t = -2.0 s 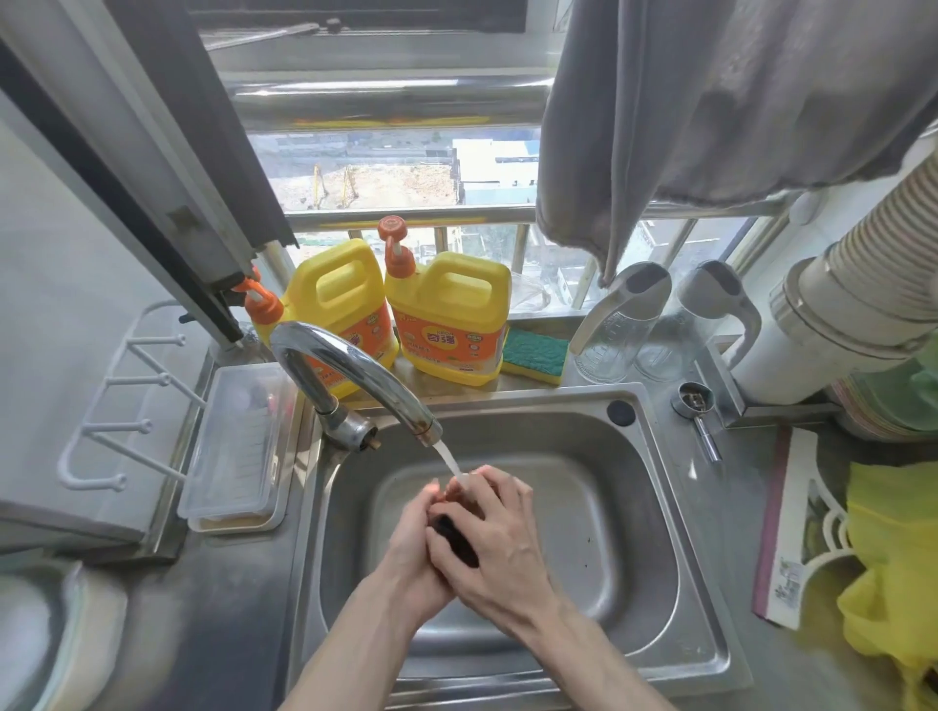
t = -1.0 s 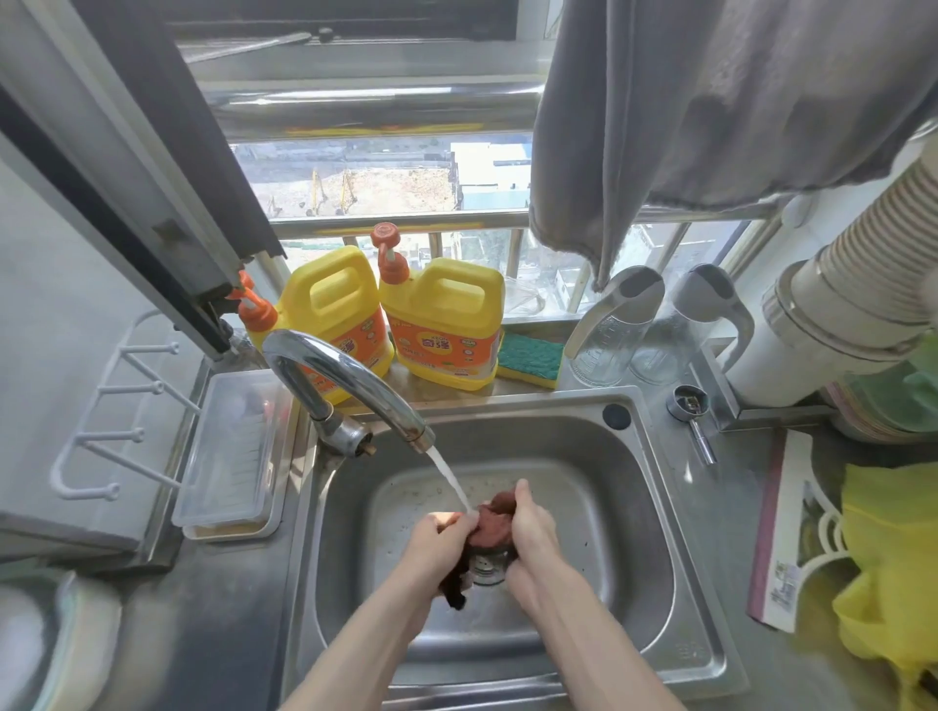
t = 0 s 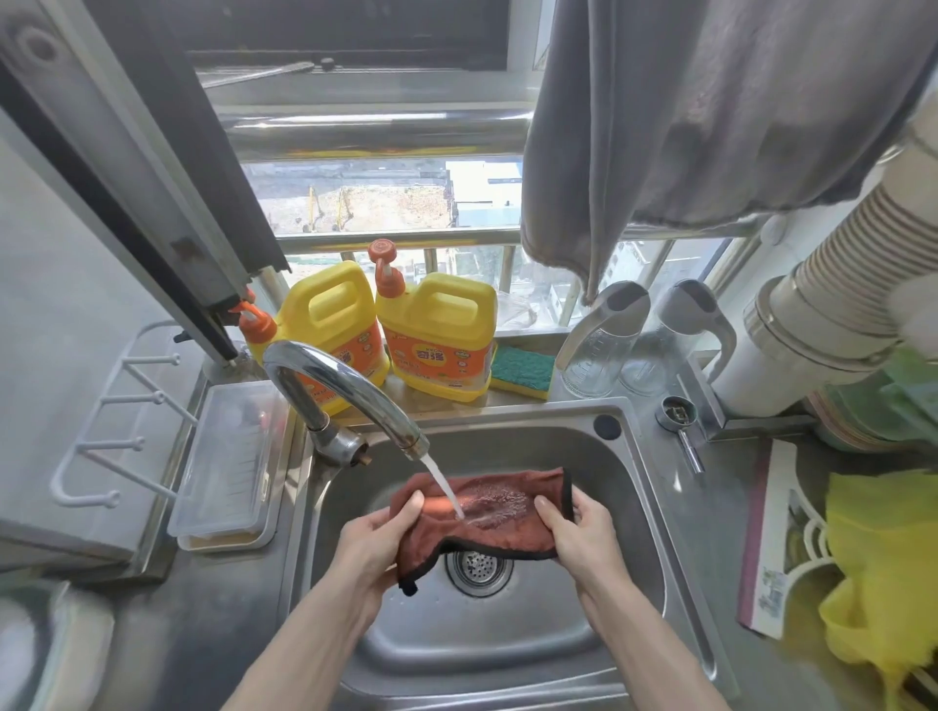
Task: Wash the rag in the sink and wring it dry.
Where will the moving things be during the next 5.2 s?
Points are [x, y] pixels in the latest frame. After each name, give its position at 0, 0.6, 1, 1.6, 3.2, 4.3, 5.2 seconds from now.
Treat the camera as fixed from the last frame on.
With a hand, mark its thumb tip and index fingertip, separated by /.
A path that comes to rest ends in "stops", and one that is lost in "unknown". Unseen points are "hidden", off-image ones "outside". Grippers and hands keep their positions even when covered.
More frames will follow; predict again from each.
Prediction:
brown and dark gray rag: [485, 516] [494, 532] [473, 542] [456, 554] [457, 585] [469, 527] [468, 529]
left hand: [427, 496]/[429, 507] [449, 517]/[462, 518] [466, 521]/[481, 516] [449, 528]/[469, 524] [461, 532]/[474, 539] [443, 509]/[440, 494] [413, 505]/[432, 490]
right hand: [537, 505]/[527, 492] [548, 514]/[522, 487] [462, 507]/[454, 509] [465, 504]/[435, 535] [460, 482]/[455, 536] [504, 490]/[501, 512] [521, 518]/[502, 500]

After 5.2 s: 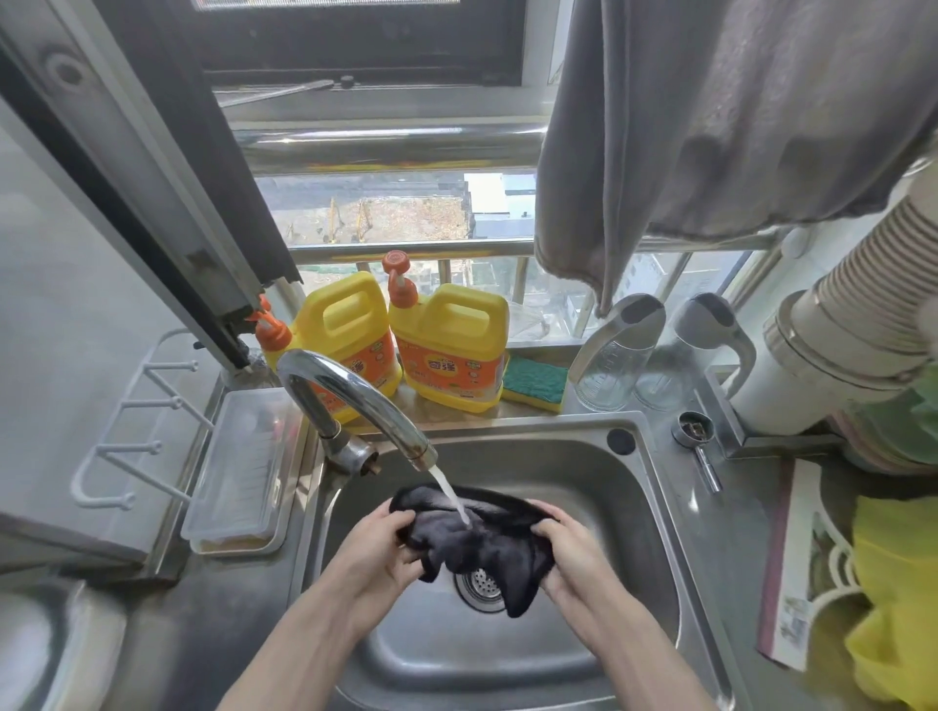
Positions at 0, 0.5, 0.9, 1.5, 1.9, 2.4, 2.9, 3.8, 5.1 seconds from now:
brown and dark gray rag: [476, 542] [478, 542] [468, 551] [483, 549] [462, 592] [490, 548] [468, 545] [462, 542] [513, 538]
left hand: [422, 516]/[441, 502] [450, 521]/[465, 519] [462, 538]/[472, 506] [465, 523]/[482, 511] [493, 515]/[499, 526] [454, 522]/[488, 549] [399, 481]/[395, 484] [353, 438]/[378, 467] [462, 563]/[457, 539]
right hand: [531, 533]/[512, 514] [493, 483]/[458, 503] [467, 541]/[459, 500] [500, 485]/[468, 519] [455, 515]/[460, 539] [495, 506]/[488, 531] [465, 508]/[466, 511] [459, 507]/[463, 508] [545, 468]/[540, 481]

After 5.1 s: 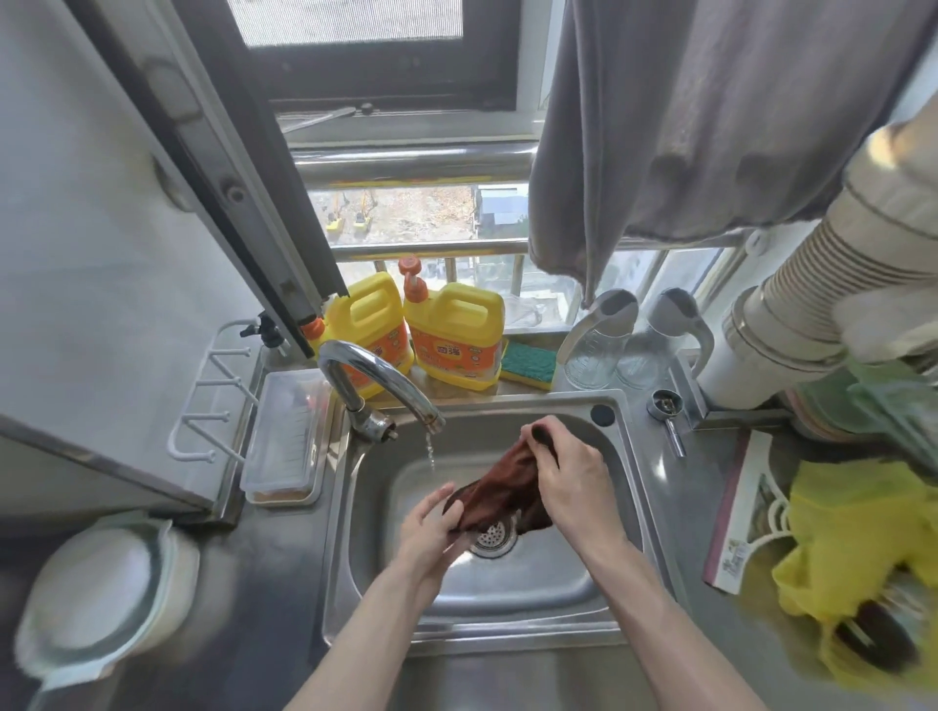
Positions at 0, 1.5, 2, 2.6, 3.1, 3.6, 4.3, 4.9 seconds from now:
brown and dark gray rag: [506, 488] [532, 398] [542, 381] [526, 402] [478, 385] [481, 443] [471, 466] [499, 417]
left hand: [465, 509]/[461, 492] [501, 386]/[525, 314] [562, 362]/[573, 304] [618, 483]/[534, 365] [549, 437]/[515, 396] [528, 524]/[500, 495] [505, 588]/[490, 493] [479, 289]/[505, 451]
right hand: [530, 432]/[525, 442] [577, 442]/[570, 397] [492, 423]/[536, 313] [552, 389]/[493, 347] [535, 422]/[453, 288] [508, 422]/[465, 375] [479, 524]/[408, 383] [512, 373]/[514, 378]

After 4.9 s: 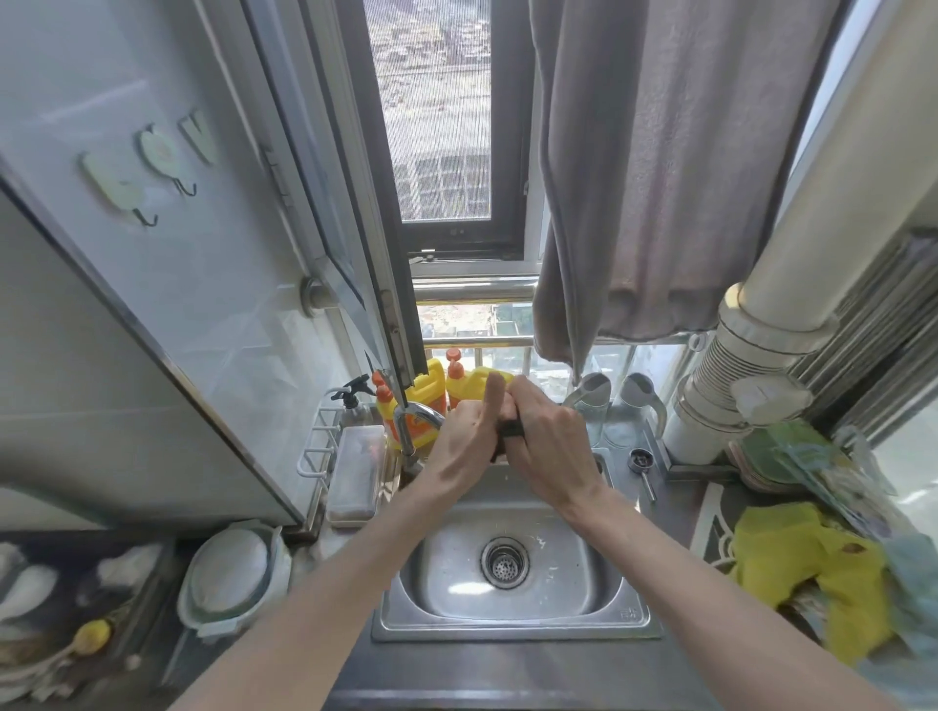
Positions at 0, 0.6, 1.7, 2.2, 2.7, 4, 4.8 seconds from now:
brown and dark gray rag: [507, 425] [513, 405] [500, 426] [483, 451] hidden hidden [494, 438]
left hand: [500, 375]/[510, 443] [489, 386]/[498, 455] [476, 379]/[475, 419] [490, 394]/[513, 419] [507, 400]/[517, 427] [489, 401]/[489, 447] [485, 411]/[483, 428]
right hand: [513, 409]/[515, 413] [491, 381]/[502, 422] [507, 390]/[477, 406] [489, 405]/[500, 414] [503, 382]/[508, 405] [516, 409]/[495, 434] [499, 443]/[501, 404]

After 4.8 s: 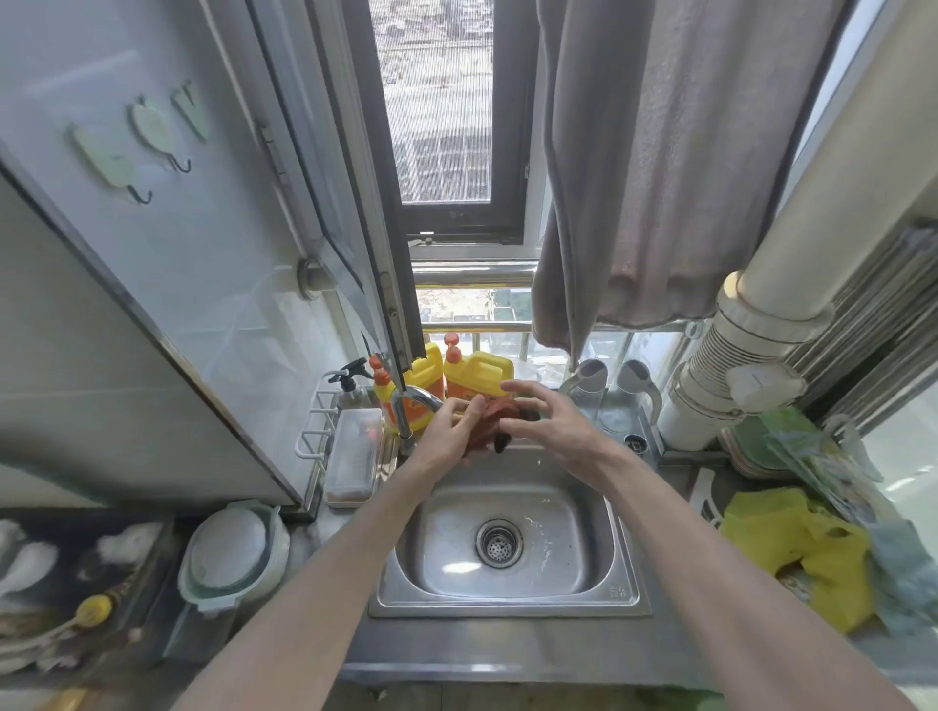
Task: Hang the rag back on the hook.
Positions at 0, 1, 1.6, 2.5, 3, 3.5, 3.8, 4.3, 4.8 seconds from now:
brown and dark gray rag: [491, 422] [490, 467] [444, 443] [288, 415] [246, 323] [254, 326] [243, 306] [223, 304] [236, 322]
left hand: [483, 395]/[481, 413] [491, 404]/[489, 363] [416, 366]/[418, 391] [226, 283]/[237, 298] [269, 322]/[242, 272] [215, 283]/[214, 255] [133, 190]/[141, 203] [140, 201]/[143, 185] [145, 216]/[133, 190]
right hand: [495, 427]/[499, 389] [463, 362]/[453, 362] [435, 336]/[434, 351] [240, 293]/[237, 303] [190, 206]/[195, 223] [186, 195]/[194, 208] [160, 194]/[160, 211] [160, 187]/[152, 200] [146, 208]/[155, 231]

